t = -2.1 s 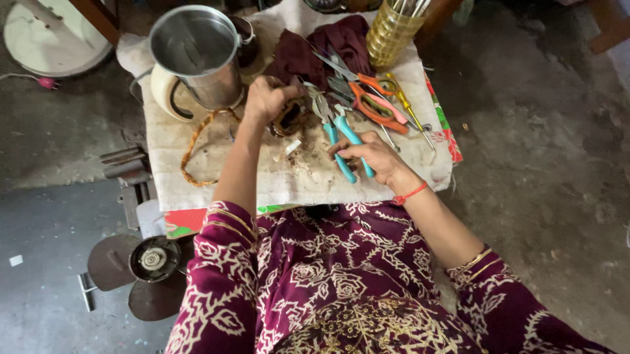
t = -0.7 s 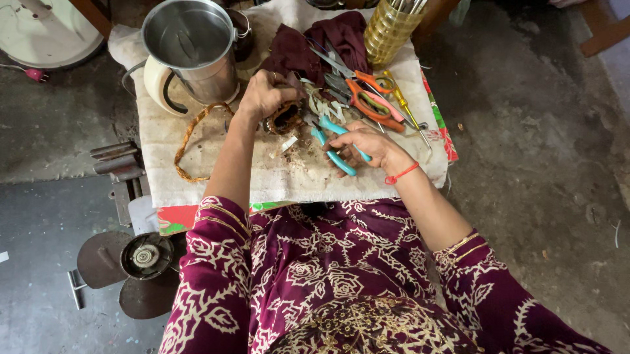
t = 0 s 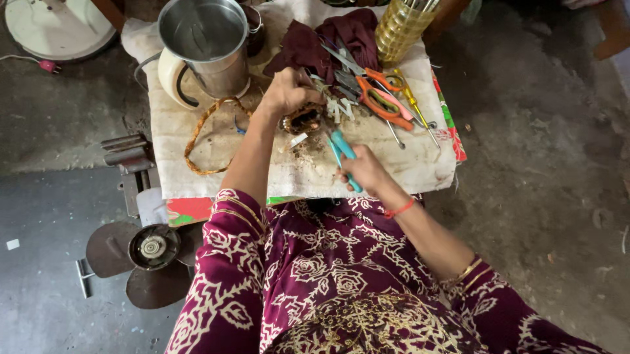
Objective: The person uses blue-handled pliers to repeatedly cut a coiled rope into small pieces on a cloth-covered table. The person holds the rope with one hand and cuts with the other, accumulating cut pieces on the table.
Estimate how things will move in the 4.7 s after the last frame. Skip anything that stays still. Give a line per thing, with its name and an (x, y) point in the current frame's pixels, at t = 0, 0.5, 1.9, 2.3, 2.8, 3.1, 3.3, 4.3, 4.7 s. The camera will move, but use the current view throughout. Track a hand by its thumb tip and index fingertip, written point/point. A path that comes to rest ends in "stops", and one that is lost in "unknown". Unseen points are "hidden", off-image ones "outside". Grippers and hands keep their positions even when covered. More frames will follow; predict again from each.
blue-handled pliers: (338, 146) (344, 150) (335, 128) (333, 129) (329, 131) (334, 132) (340, 138) (346, 134) (336, 136)
round motor stator with copper windings: (303, 116) (306, 120) (294, 115) (295, 116) (298, 117) (300, 114) (304, 114) (287, 111) (290, 114)
left hand: (319, 101)/(311, 91) (325, 112)/(314, 97) (307, 89)/(296, 81) (307, 89)/(293, 82) (312, 89)/(299, 84) (312, 88)/(300, 85) (318, 95)/(307, 88) (299, 92)/(293, 85) (304, 92)/(297, 86)
right hand: (340, 165)/(341, 165) (356, 172)/(359, 167) (346, 154)/(351, 143) (343, 156)/(347, 144) (342, 154)/(344, 143) (346, 156)/(346, 153) (346, 163)/(346, 162) (356, 156)/(363, 153) (344, 160)/(339, 151)

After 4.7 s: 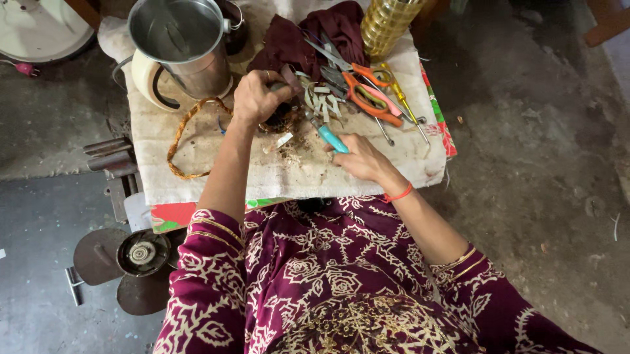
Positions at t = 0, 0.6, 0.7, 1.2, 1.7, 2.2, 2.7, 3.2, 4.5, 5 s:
blue-handled pliers: (328, 135) (323, 138) (325, 137) (326, 128) (322, 122) (324, 123) (326, 129) (337, 142) (327, 133) (317, 132)
round motor stator with copper windings: (280, 113) (278, 112) (279, 113) (283, 114) (284, 113) (285, 114) (285, 114) (286, 109) (273, 110) (266, 107)
left hand: (293, 89)/(286, 83) (291, 89)/(284, 81) (292, 91)/(285, 83) (298, 90)/(287, 82) (299, 87)/(285, 81) (298, 87)/(285, 80) (296, 85)/(283, 79) (305, 93)/(293, 83) (287, 90)/(282, 80) (282, 87)/(270, 77)
right hand: (336, 159)/(331, 150) (335, 161)/(333, 151) (337, 159)/(335, 150) (343, 155)/(344, 139) (345, 149)/(343, 133) (354, 145)/(347, 129) (344, 149)/(346, 143) (353, 167)/(337, 150) (337, 141)/(323, 144) (321, 146)/(314, 148)

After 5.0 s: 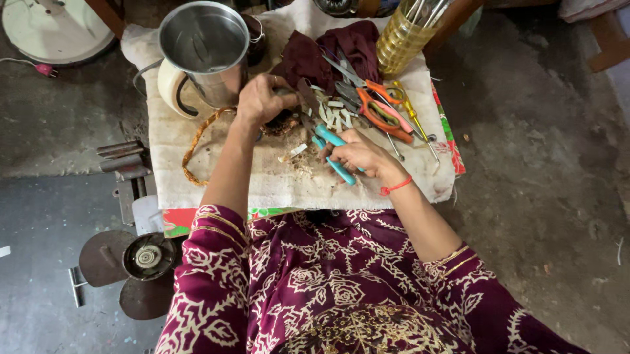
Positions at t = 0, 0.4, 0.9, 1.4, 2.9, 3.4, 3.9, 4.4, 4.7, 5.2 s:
blue-handled pliers: (328, 144) (328, 136) (332, 130) (332, 127) (334, 128) (330, 132) (330, 125) (328, 129) (326, 125) (320, 127)
right hand: (332, 158)/(324, 160) (339, 149)/(329, 152) (344, 142)/(336, 148) (344, 138)/(337, 145) (345, 140)/(338, 143) (340, 145)/(342, 148) (351, 138)/(357, 137) (348, 146)/(347, 138) (353, 147)/(348, 135) (347, 146)/(342, 135)

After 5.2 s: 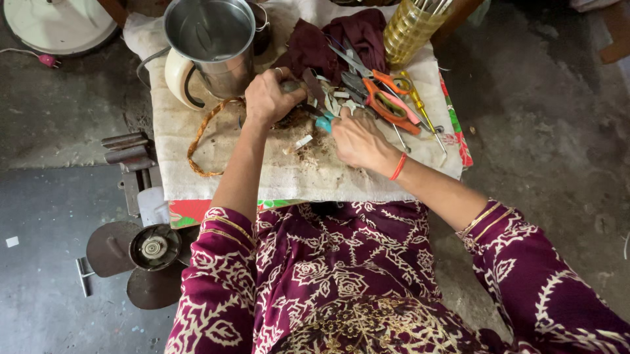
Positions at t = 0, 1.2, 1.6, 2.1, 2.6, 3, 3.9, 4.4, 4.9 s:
blue-handled pliers: (326, 121) (373, 172) (339, 127) (338, 126) (340, 121) (340, 124) (335, 151) (343, 125) (344, 122)
left hand: (303, 91)/(293, 80) (306, 91)/(291, 82) (306, 89)/(291, 79) (305, 90)/(293, 82) (304, 91)/(293, 82) (304, 91)/(292, 81) (318, 108)/(309, 93) (306, 98)/(299, 87) (309, 106)/(303, 94)
right hand: (353, 140)/(347, 128) (377, 196)/(372, 191) (352, 149)/(357, 147) (350, 140)/(336, 139) (351, 134)/(342, 134) (350, 142)/(346, 143) (346, 170)/(346, 167) (359, 140)/(354, 132) (363, 124)/(366, 120)

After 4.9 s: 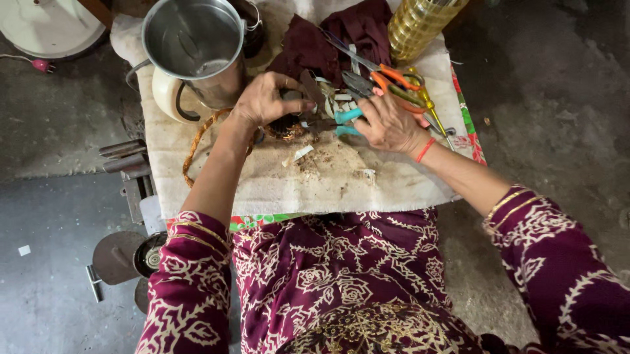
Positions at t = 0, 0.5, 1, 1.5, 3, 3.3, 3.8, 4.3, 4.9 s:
blue-handled pliers: (344, 123) (345, 135) (347, 127) (345, 133) (361, 106) (362, 116) (340, 124) (329, 181) (349, 136)
round motor stator with copper windings: (285, 121) (291, 120) (289, 121) (290, 122) (292, 120) (291, 122) (291, 111) stops
left hand: (305, 108)/(299, 94) (307, 112)/(300, 94) (306, 112)/(299, 94) (308, 118)/(307, 102) (291, 99)/(294, 86) (300, 95)/(298, 91) (309, 74)/(284, 77) (301, 74)/(273, 67) (291, 76)/(267, 74)
right hand: (364, 124)/(367, 119) (366, 152)/(351, 138) (370, 144)/(348, 140) (362, 152)/(351, 142) (370, 126)/(366, 111) (372, 132)/(359, 124) (364, 142)/(351, 124) (356, 198)/(329, 182) (368, 151)/(356, 133)

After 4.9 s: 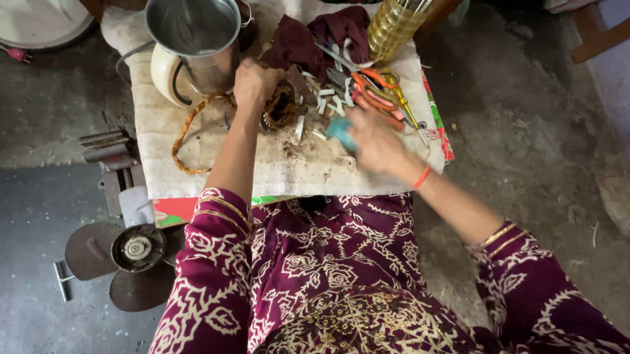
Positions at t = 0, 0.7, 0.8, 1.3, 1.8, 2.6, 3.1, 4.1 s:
blue-handled pliers: (339, 130) (322, 119) (321, 116) (315, 108) (317, 122) (322, 115) (319, 125) (317, 116)
round motor stator with copper windings: (280, 106) (284, 107) (289, 110) (293, 109) (294, 109) (288, 109) (282, 111) (290, 107)
left hand: (284, 73)/(261, 71) (292, 77)/(273, 73) (297, 78)/(280, 76) (297, 71)/(276, 73) (300, 71)/(288, 74) (296, 72)/(272, 70) stops
right hand: (356, 144)/(345, 127) (347, 138)/(334, 119) (338, 134)/(333, 117) (326, 134)/(323, 110) (329, 141)/(324, 132) (334, 137)/(338, 117) (342, 136)/(334, 130) (334, 130)/(337, 118)

